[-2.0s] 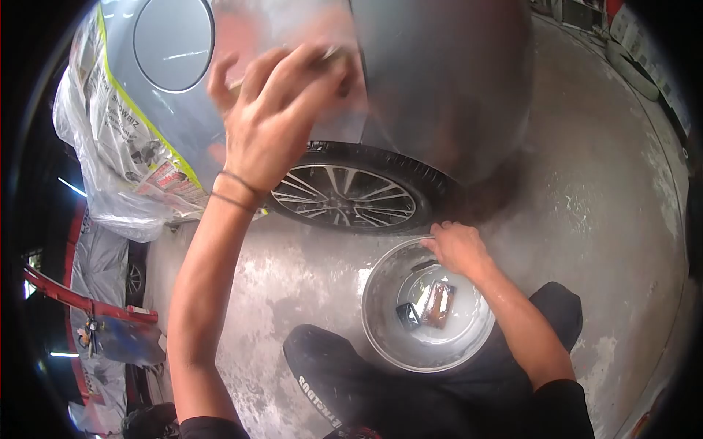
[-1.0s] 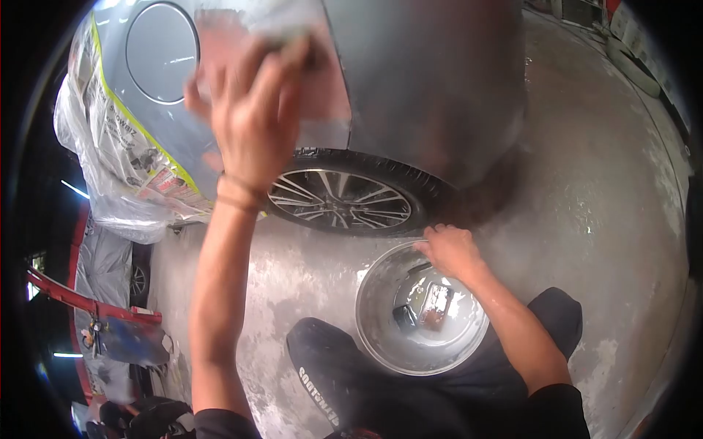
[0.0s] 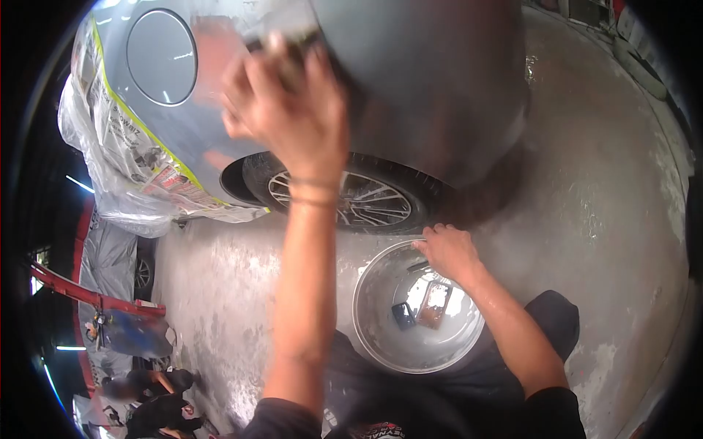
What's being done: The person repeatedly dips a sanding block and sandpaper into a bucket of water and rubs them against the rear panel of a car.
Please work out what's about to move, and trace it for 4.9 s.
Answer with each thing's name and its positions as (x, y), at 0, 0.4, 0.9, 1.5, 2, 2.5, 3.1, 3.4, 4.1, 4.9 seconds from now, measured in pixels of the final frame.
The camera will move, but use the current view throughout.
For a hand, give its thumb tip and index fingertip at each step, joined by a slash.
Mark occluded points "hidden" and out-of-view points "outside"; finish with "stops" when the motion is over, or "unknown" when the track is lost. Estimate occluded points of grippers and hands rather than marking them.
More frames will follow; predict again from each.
wooden sanding block wrapped in sandpaper: (283, 57) (271, 60) (242, 100) (249, 77) (270, 106) (286, 142) (261, 65) (297, 135) (274, 57) (321, 251)
left hand: (322, 55)/(284, 48) (309, 69)/(288, 44) (264, 112)/(277, 87) (285, 88)/(304, 62) (289, 121)/(311, 100) (312, 149)/(331, 136) (301, 82)/(317, 55) (323, 140)/(339, 118) (299, 81)/(307, 52) (331, 255)/(317, 239)
right hand: (417, 244)/(430, 237) (417, 244)/(430, 237) (415, 245)/(429, 239) (414, 244)/(429, 239) (415, 244)/(429, 240) (415, 244)/(429, 239) (415, 243)/(429, 240) (415, 244)/(429, 239) (417, 244)/(430, 240) (439, 299)/(444, 296)

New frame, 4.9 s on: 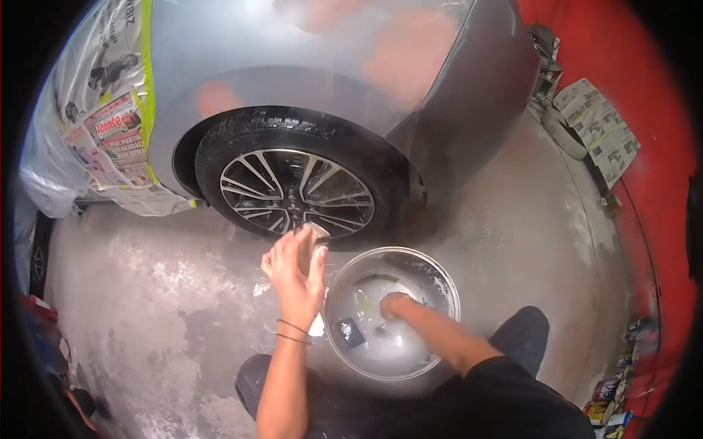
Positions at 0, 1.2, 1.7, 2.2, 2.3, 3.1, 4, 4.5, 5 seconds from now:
wooden sanding block wrapped in sandpaper: (309, 247) (404, 1) (398, 99) (392, 263) (390, 265) (358, 84) (353, 76) (367, 96) (417, 81)
left hand: (321, 252)/(306, 232) (414, 33)/(453, 26) (405, 130)/(414, 93) (366, 234)/(378, 210) (361, 239)/(380, 216) (362, 261)/(359, 259) (365, 255)/(368, 238) (366, 253)/(369, 241) (358, 261)/(359, 246)
right hand: (386, 313)/(389, 311) (395, 251)/(400, 246) (404, 234)/(394, 222) (412, 236)/(360, 241) (411, 243)/(360, 244) (337, 89)/(378, 64) (341, 79)/(378, 59) (355, 106)/(395, 88) (395, 86)/(438, 73)

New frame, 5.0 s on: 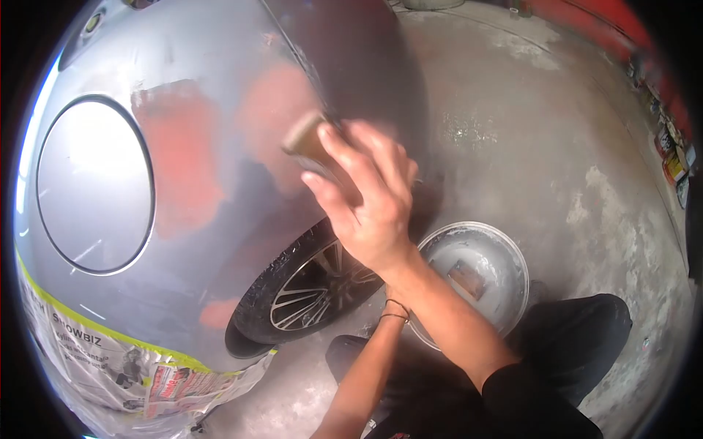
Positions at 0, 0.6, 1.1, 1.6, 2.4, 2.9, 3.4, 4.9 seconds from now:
wooden sanding block wrapped in sandpaper: (322, 156) (297, 97) (246, 151) (270, 130) (293, 187) (283, 155) (269, 182) (325, 156)
left hand: (420, 270)/(408, 259) (422, 264)/(418, 260) (424, 266)/(417, 256) (423, 268)/(414, 258) (411, 280)/(397, 272) (415, 274)/(402, 266) stops
right hand: (313, 178)/(327, 131) (282, 129)/(298, 78) (246, 167)/(240, 121) (274, 157)/(261, 115) (286, 195)/(281, 167) (278, 179)/(276, 147) (277, 207)/(254, 179) (319, 185)/(323, 144)

